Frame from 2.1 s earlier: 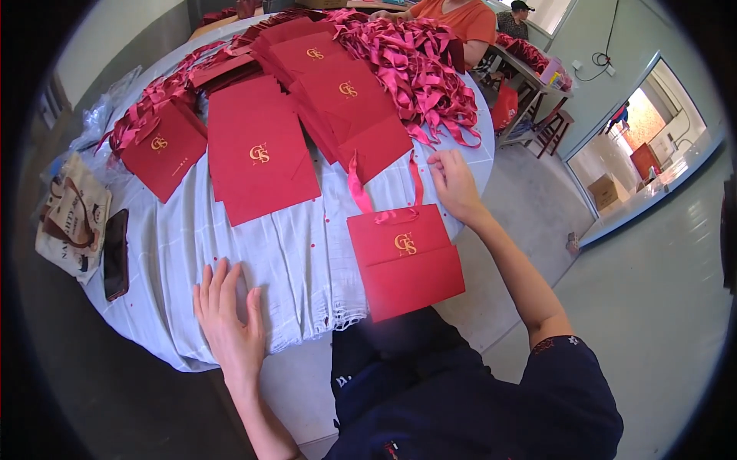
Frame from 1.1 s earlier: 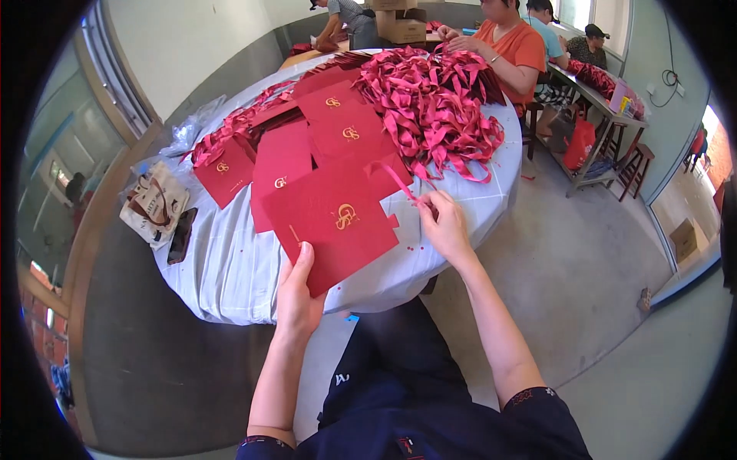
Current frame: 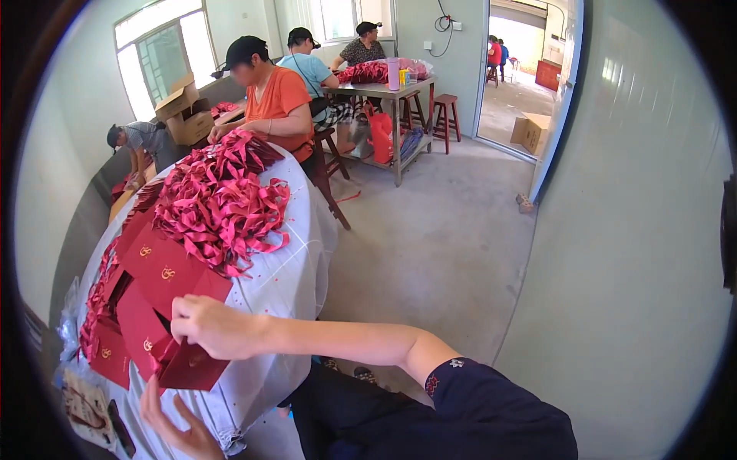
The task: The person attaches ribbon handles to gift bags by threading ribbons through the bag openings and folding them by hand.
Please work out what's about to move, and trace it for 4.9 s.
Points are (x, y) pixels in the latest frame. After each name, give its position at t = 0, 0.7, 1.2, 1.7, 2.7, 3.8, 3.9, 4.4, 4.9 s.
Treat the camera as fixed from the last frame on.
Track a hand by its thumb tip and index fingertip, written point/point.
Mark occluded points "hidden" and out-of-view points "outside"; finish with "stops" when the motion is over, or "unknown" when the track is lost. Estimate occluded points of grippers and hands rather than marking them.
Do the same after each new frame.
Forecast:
red gift bag with gold logo: (179, 354) (193, 354) (188, 346) (186, 344) (184, 345) (187, 328) (186, 325) (196, 310) (194, 305)
pink satin ribbon: hidden hidden hidden (227, 270) (199, 373) (222, 369) (221, 368) (225, 363) (225, 362)
left hand: (169, 397)/(150, 379) (174, 373)/(165, 368) (159, 366)/(156, 358) (155, 351)/(150, 343) (157, 348)/(151, 335) (167, 346)/(161, 327) (169, 345)/(162, 327) (184, 344)/(176, 326) (181, 342)/(176, 324)
right hand: (191, 340)/(188, 340) (201, 337)/(189, 332) (248, 276)/(249, 269) (225, 262)/(225, 255) (173, 344)/(169, 340) (185, 339)/(188, 338) (186, 339)/(190, 338) (190, 333)/(197, 336) (190, 333)/(195, 336)

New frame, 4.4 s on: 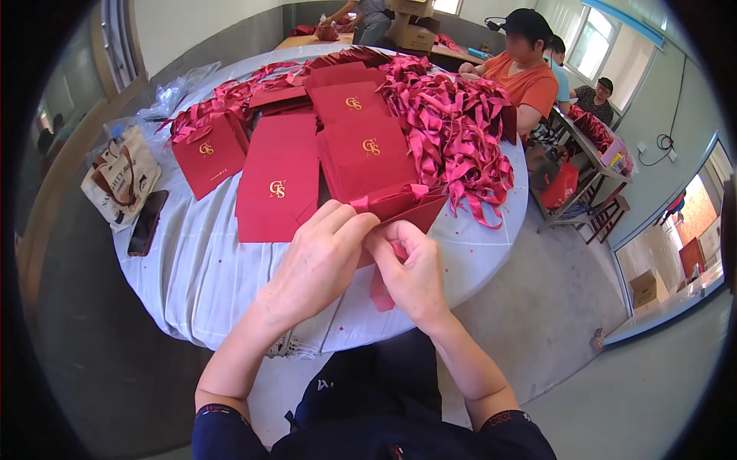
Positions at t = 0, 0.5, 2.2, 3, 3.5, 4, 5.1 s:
red gift bag with gold logo: (401, 219) (403, 213) (396, 236) (408, 228) (408, 232) (405, 235) (394, 222)
pink satin ribbon: (381, 290) (382, 289) (388, 280) (377, 255) (361, 195) (367, 212) (379, 248)
left hand: (360, 240)/(375, 220) (358, 235)/(377, 218) (366, 239)/(373, 197) (373, 247)/(384, 230) (376, 250)/(386, 233) (377, 246)/(385, 235) (346, 215)/(355, 207)
right hand: (371, 233)/(370, 238) (370, 231)/(367, 237) (382, 216)/(384, 213) (379, 174)/(381, 176) (356, 125)/(351, 129) (402, 150)/(394, 142) (400, 278)/(393, 271)

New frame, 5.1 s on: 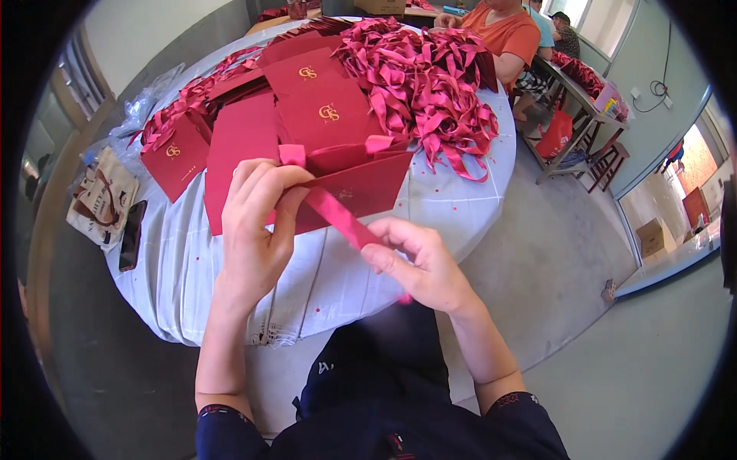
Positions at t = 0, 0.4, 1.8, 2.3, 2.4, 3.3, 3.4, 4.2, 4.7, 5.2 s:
red gift bag with gold logo: (351, 190) (345, 195) (357, 215) (372, 209) (372, 212) (380, 216) (380, 219) (383, 219) (386, 212) (389, 214)
pink satin ribbon: (343, 221) (373, 231) (368, 266) (379, 269) (382, 271) (387, 272) (390, 263) (393, 220) (400, 152) (402, 149)
left hand: (299, 191)/(304, 180) (304, 185)/(301, 175) (356, 184)/(361, 172) (363, 196)/(371, 178) (365, 201)/(378, 183) (381, 209)/(386, 180) (379, 211)/(385, 180) (378, 209)/(382, 191) (380, 215)/(382, 195) (377, 218)/(380, 205)
right hand: (370, 251)/(364, 244) (424, 263)/(421, 261) (370, 205)/(366, 218) (380, 201)/(378, 228) (382, 201)/(380, 228) (395, 210)/(397, 210) (400, 208)/(407, 205) (387, 194)/(390, 192) (414, 92)/(412, 109) (393, 180)/(406, 172)

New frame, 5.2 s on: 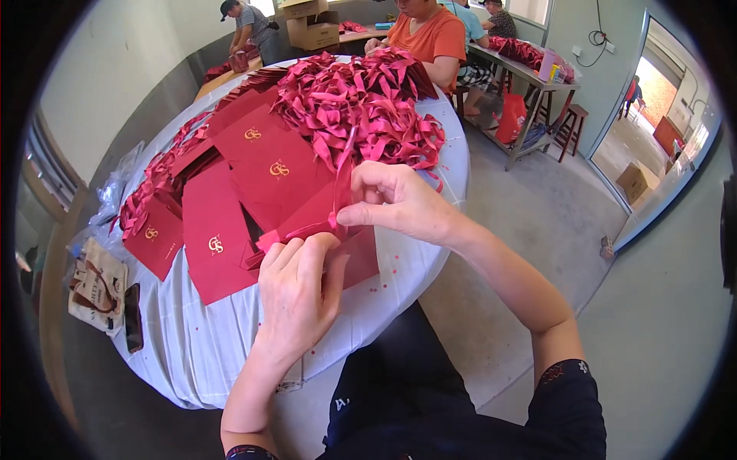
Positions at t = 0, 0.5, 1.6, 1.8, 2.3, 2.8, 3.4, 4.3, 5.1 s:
red gift bag with gold logo: (346, 253) (343, 255) (350, 256) (348, 254) (347, 257) (344, 258) (334, 256) (343, 295) (348, 303)
pink satin ribbon: (342, 190) (328, 200) (341, 194) (337, 193) (343, 191) (342, 193) (344, 198) (333, 262) (331, 268)
left hand: (337, 259)/(334, 248) (344, 262)/(335, 257) (344, 259)/(335, 257) (342, 259)/(335, 259) (339, 260)/(338, 254) (332, 262)/(336, 250) (327, 252)/(329, 236) (258, 266)/(254, 271) (285, 237)/(292, 234)
right hand: (341, 221)/(352, 210) (326, 179)/(348, 188) (339, 151)/(324, 149) (339, 145)/(324, 142) (347, 141)/(328, 134) (339, 149)/(319, 136) (329, 176)/(316, 190) (325, 195)/(324, 207) (331, 217)/(338, 222)

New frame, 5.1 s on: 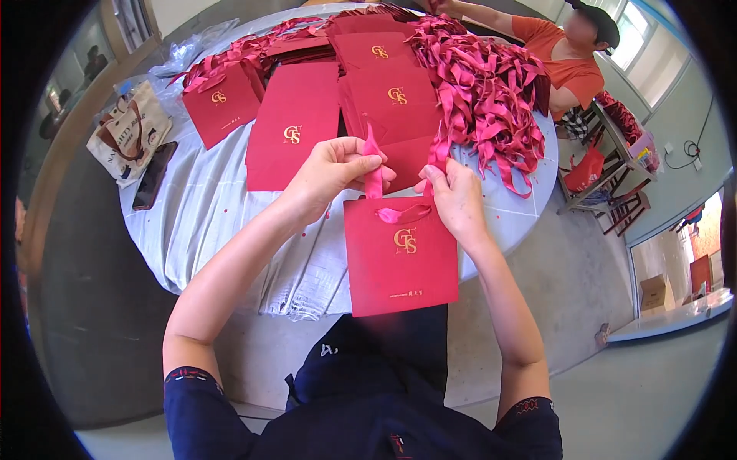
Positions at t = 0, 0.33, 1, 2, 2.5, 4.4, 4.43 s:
red gift bag with gold logo: (402, 255) (408, 261) (399, 261) (404, 265) (406, 267) (417, 249) (419, 248)
pink satin ribbon: (403, 213) (414, 212) (393, 226) (399, 230) (389, 230) (402, 207) (403, 208)
left hand: (379, 159)/(384, 161) (386, 243)/(391, 211) (411, 335)/(438, 265) unknown
right hand: (425, 165)/(426, 174) (451, 166)/(462, 164) (369, 198)/(382, 202) (361, 211)/(370, 214) (356, 203)/(366, 197) (414, 216)/(425, 201) (415, 216)/(425, 202)

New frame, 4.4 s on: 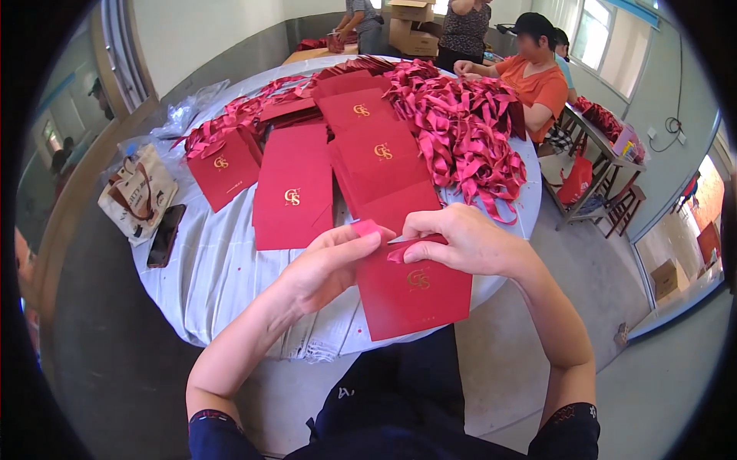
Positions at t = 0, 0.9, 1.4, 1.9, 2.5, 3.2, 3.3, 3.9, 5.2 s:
red gift bag with gold logo: (415, 286) (408, 306) (376, 298) (287, 222) (279, 241) (269, 229) (260, 222) (228, 173) (228, 172)
pink satin ribbon: (396, 253) (379, 263) (352, 254) (282, 186) (274, 204) (262, 189) (249, 180) (215, 152) (216, 150)
red gift bag with gold logo: (294, 187) (294, 187) (294, 187) (294, 187) (294, 187) (294, 187) (294, 187) (294, 187) (296, 207)
left hand: (374, 232)/(391, 232) (358, 224)/(378, 240) (341, 208)/(353, 232) (259, 182)/(237, 163) (269, 220)/(240, 196) (233, 206)/(222, 183) (223, 201)/(215, 180) (219, 186)/(188, 164) (268, 251)/(250, 185)
right hand: (407, 259)/(415, 245) (387, 279)/(398, 266) (360, 262)/(371, 253) (367, 197)/(362, 179) (442, 253)/(437, 247) (445, 250)/(441, 248) (445, 250)/(441, 248) (448, 253)/(444, 251) (435, 304)/(432, 296)

